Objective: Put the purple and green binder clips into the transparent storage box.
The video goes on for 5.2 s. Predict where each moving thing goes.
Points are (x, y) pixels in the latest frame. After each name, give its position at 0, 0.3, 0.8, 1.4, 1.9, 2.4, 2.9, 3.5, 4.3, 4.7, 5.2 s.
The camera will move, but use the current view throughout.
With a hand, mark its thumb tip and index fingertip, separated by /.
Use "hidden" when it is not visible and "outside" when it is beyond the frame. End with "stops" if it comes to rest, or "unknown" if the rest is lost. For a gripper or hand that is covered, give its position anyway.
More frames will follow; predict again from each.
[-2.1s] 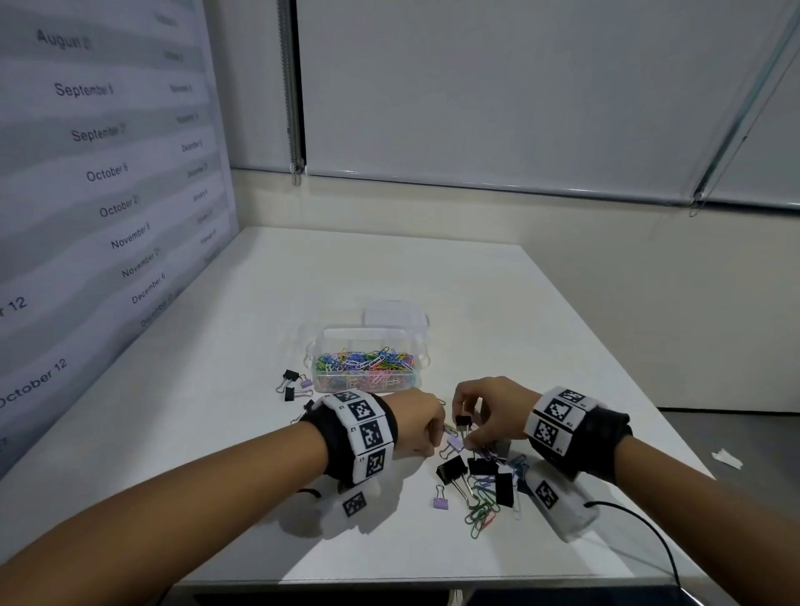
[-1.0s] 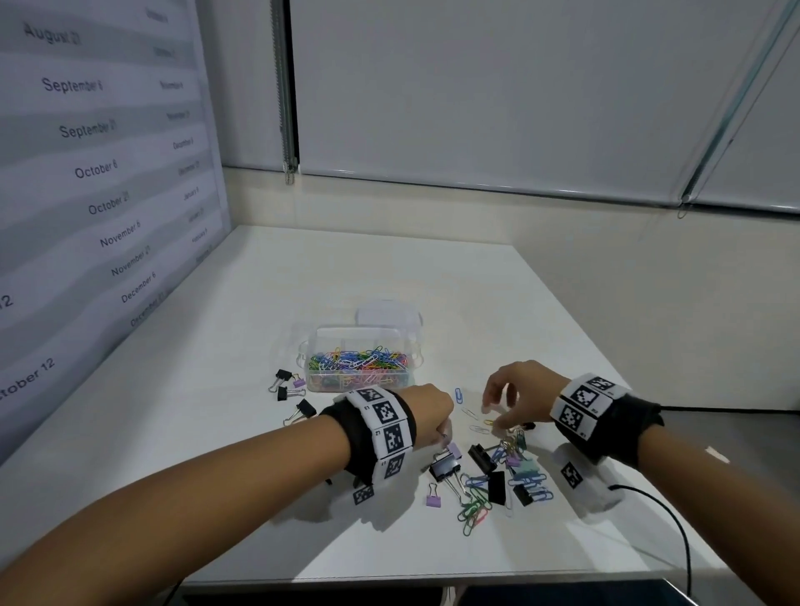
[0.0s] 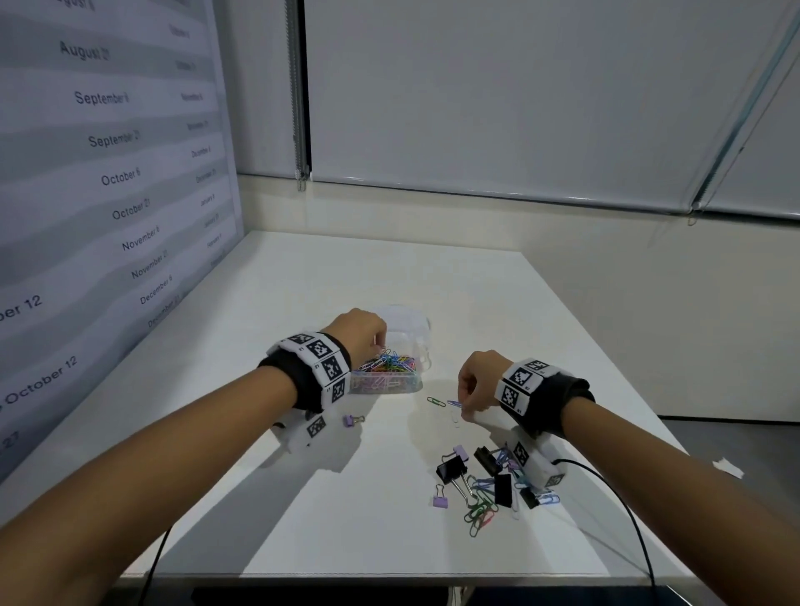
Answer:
black binder clip: (488, 460) (488, 460) (488, 460) (488, 460) (488, 460) (488, 460) (488, 460) (488, 460) hidden hidden (443, 423)
blue paper clip: (455, 404) (458, 402) (477, 405) hidden hidden hidden hidden hidden hidden hidden hidden
left hand: (381, 342)/(382, 343) (398, 344)/(403, 352) (457, 425)/(444, 404) (451, 421)/(467, 412) (452, 426)/(452, 418) (412, 426)/(403, 420) (384, 346)/(379, 350) (420, 367)/(425, 362) (487, 448)/(490, 423) (472, 409)/(471, 418) (448, 409)/(452, 403)
right hand: (468, 413)/(467, 409) (474, 401)/(473, 404) (491, 403)/(491, 405) (484, 420)/(479, 412) (483, 416)/(484, 412) (459, 383)/(462, 379) (418, 330)/(412, 335) (534, 420)/(520, 417) (521, 455)/(535, 438) (509, 457)/(518, 455) (509, 454)/(510, 442)

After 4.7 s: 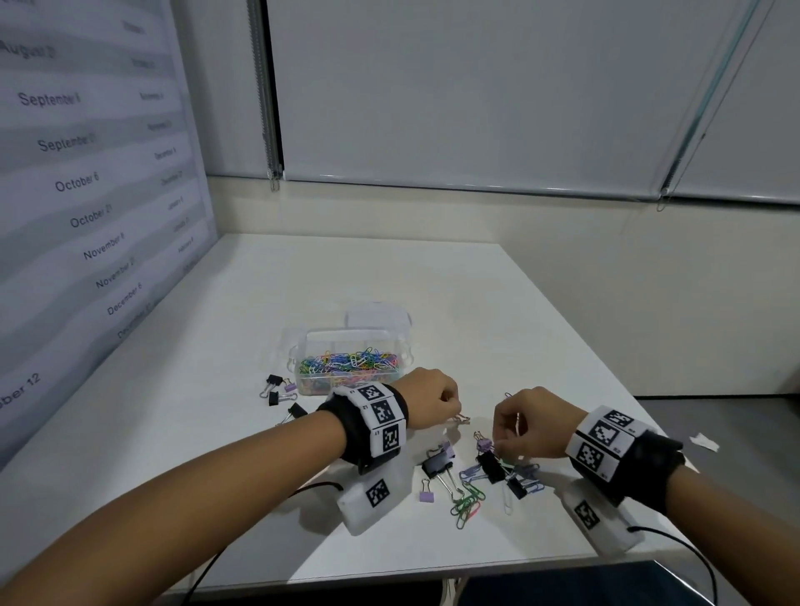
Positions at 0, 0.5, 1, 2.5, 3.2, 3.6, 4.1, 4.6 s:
mint green binder clip: (507, 461) (507, 461) (507, 461) (464, 406) (446, 399) stops
left hand: (455, 402)/(454, 411) (431, 403)/(434, 398) (351, 344)/(352, 346) (459, 406)/(465, 395) (490, 455)/(498, 445) (485, 452)/(490, 453) (510, 454)/(509, 451) (511, 466)/(507, 463)
right hand: (493, 447)/(501, 444) (493, 444)/(493, 433) (514, 439)/(496, 434) (511, 438)/(507, 440) (525, 478)/(517, 457) (517, 469)/(514, 458) (529, 462)/(534, 459) (547, 480)/(543, 465)

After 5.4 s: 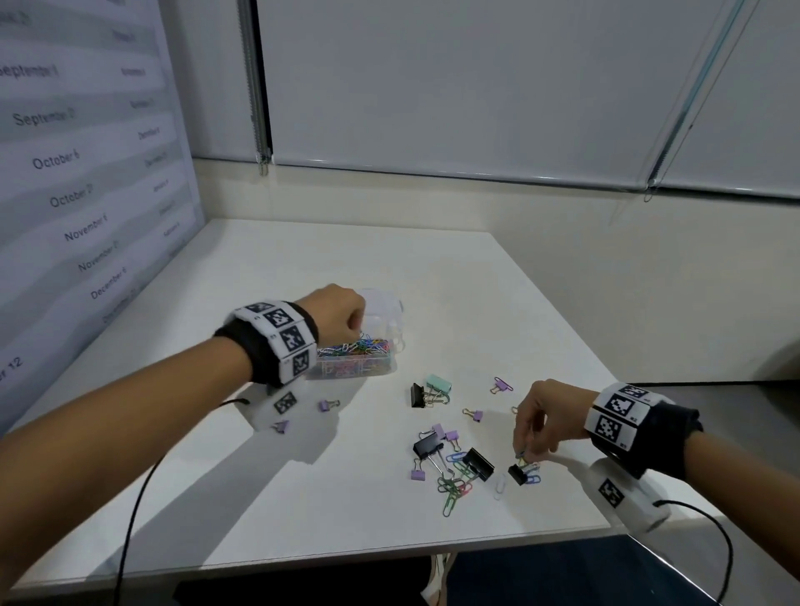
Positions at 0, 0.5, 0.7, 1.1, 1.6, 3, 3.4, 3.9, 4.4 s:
large black binder clip: (428, 445) (428, 445) (428, 445) (428, 445) (428, 445) (384, 414) stops
black binder clip: (478, 464) (478, 464) (478, 464) (478, 464) (478, 464) (498, 403) stops
small black binder clip: (518, 475) (518, 475) (518, 475) (518, 475) (518, 475) (518, 475) (512, 465) (517, 437) (533, 407)
small purple binder clip: (476, 415) (476, 415) (476, 415) (458, 408) hidden (439, 403) stops
bunch of green and red paper clips: (452, 492) (452, 492) (452, 492) (452, 492) (452, 492) (452, 492) (452, 492) (457, 480) (468, 463)
left hand: (356, 327)/(357, 330) (350, 335)/(351, 338) (373, 353)/(373, 349) (333, 360)/(346, 353) (341, 366)/(366, 359) (394, 432)/(375, 408) (419, 446)/(394, 405) (457, 505)/(455, 444) (454, 470)/(463, 445)
right hand: (527, 460)/(515, 454) (507, 441)/(511, 442) (501, 435)/(502, 435) (468, 421)/(471, 420) (396, 345)/(394, 344) (503, 412)/(494, 391) (510, 475)/(505, 447) (518, 460)/(511, 434) (493, 486)/(477, 462)

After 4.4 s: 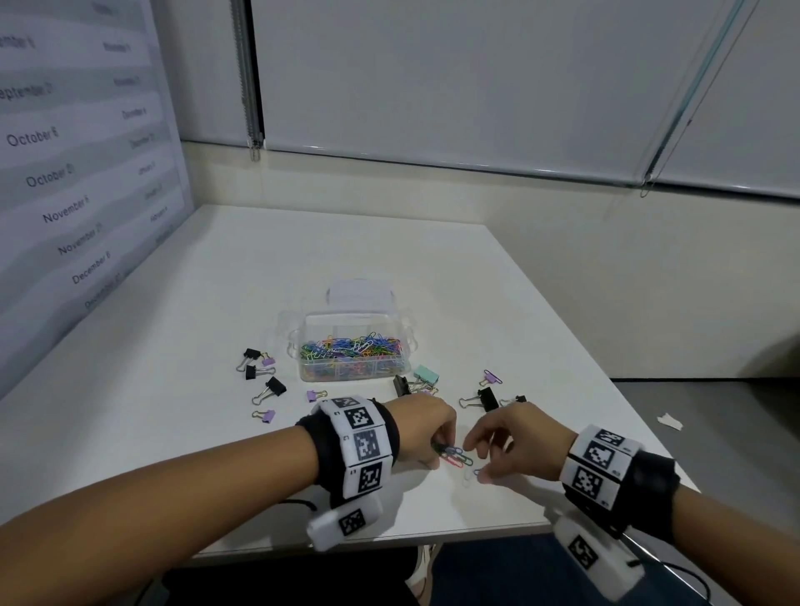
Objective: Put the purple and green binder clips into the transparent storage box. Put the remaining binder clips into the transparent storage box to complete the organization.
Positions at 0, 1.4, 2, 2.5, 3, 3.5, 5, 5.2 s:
blue paper clip: (511, 477) (511, 477) (481, 461) (459, 448) hidden hidden hidden hidden
left hand: (439, 461)/(449, 437) (366, 351)/(373, 352) (349, 331)/(363, 333) (438, 474)/(414, 469) (419, 464)/(416, 463) (383, 383)/(385, 382) (282, 336)/(279, 321) (293, 395)/(276, 363)
right hand: (478, 478)/(463, 454) (422, 369)/(423, 367) (383, 341)/(378, 340) (463, 460)/(465, 445) (437, 392)/(435, 399) (421, 326)/(408, 327) (460, 413)/(446, 387) (476, 454)/(444, 396)

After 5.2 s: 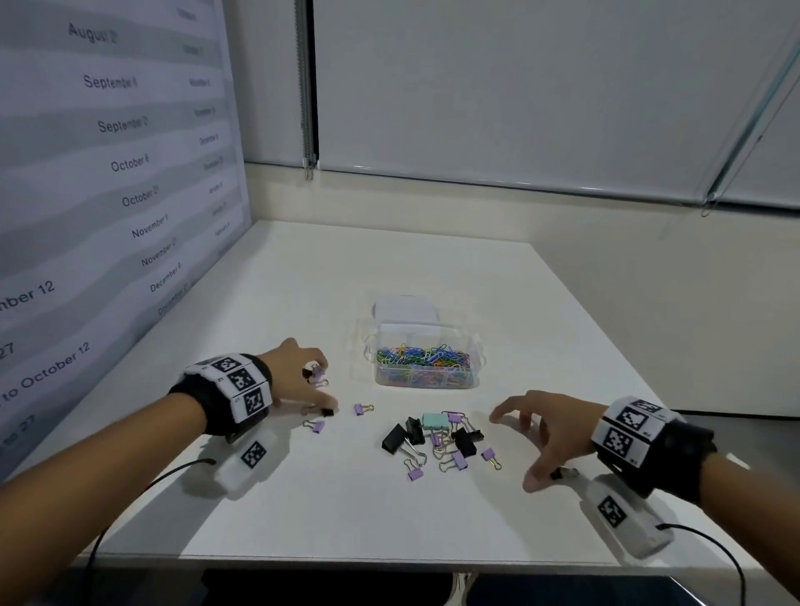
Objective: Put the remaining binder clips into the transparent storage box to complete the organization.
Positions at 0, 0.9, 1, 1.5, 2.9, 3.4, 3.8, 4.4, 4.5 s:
mint green binder clip: (435, 421) (407, 429) (405, 430) (392, 428) (386, 429) stops
black binder clip: (464, 442) (441, 432) stops
left hand: (342, 407)/(325, 374) (415, 450)/(422, 403) (426, 451)/(433, 411) (401, 439)/(411, 435) (421, 344)/(417, 336) (422, 347)/(421, 342) (418, 370)/(408, 349) (407, 368)/(408, 364) (409, 355)/(410, 354)
right hand: (525, 482)/(490, 419) (445, 416)/(433, 404) (436, 411)/(422, 402) (428, 414)/(429, 415) (427, 344)/(426, 343) (427, 341)/(424, 328) (419, 365)/(409, 345) (441, 339)/(443, 335) (450, 346)/(451, 340)

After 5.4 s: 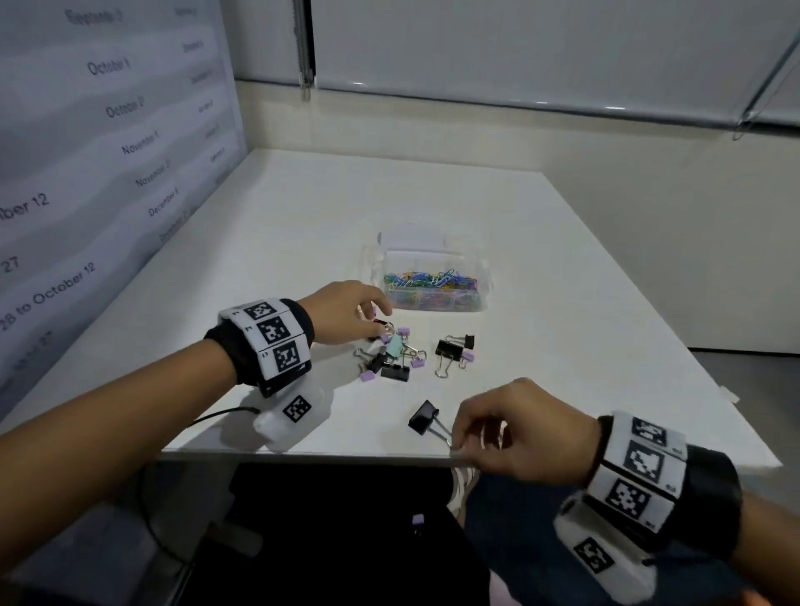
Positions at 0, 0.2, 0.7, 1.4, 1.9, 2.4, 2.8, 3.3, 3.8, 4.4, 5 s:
black binder clip: (449, 351) (449, 351) (449, 351) (449, 351) (449, 351) (448, 348) (442, 333) (447, 276) (452, 220) (428, 254) hidden
small black binder clip: (510, 392) (510, 392) (510, 392) (510, 392) (510, 392) (492, 397) (480, 398) stops
large glossy black binder clip: (424, 417) (424, 417) (424, 417) (424, 417) (424, 417) (424, 417) (417, 359) (410, 344) (407, 333) (412, 265) (427, 265)
light purple binder clip: (480, 427) (480, 427) (480, 427) (480, 427) (480, 427) (462, 418) (457, 394) (450, 366) stops
left hand: (389, 326)/(391, 314) (389, 327)/(393, 307) (394, 336)/(396, 307) (391, 335)/(394, 297) (397, 373)/(401, 307) (437, 429)/(425, 322) (422, 378)/(414, 330) (412, 362)/(419, 326) (411, 338)/(417, 336) (419, 273)/(428, 279) (425, 244)/(432, 241)
right hand: (470, 446)/(457, 453) (449, 535)/(433, 530) (417, 538)/(415, 526) (442, 396)/(434, 381) (447, 365)/(436, 316) (471, 438)/(448, 326) (427, 374)/(423, 328) (442, 348)/(440, 323) (449, 238)/(444, 224) (457, 259)/(446, 262) (470, 280)/(454, 277)

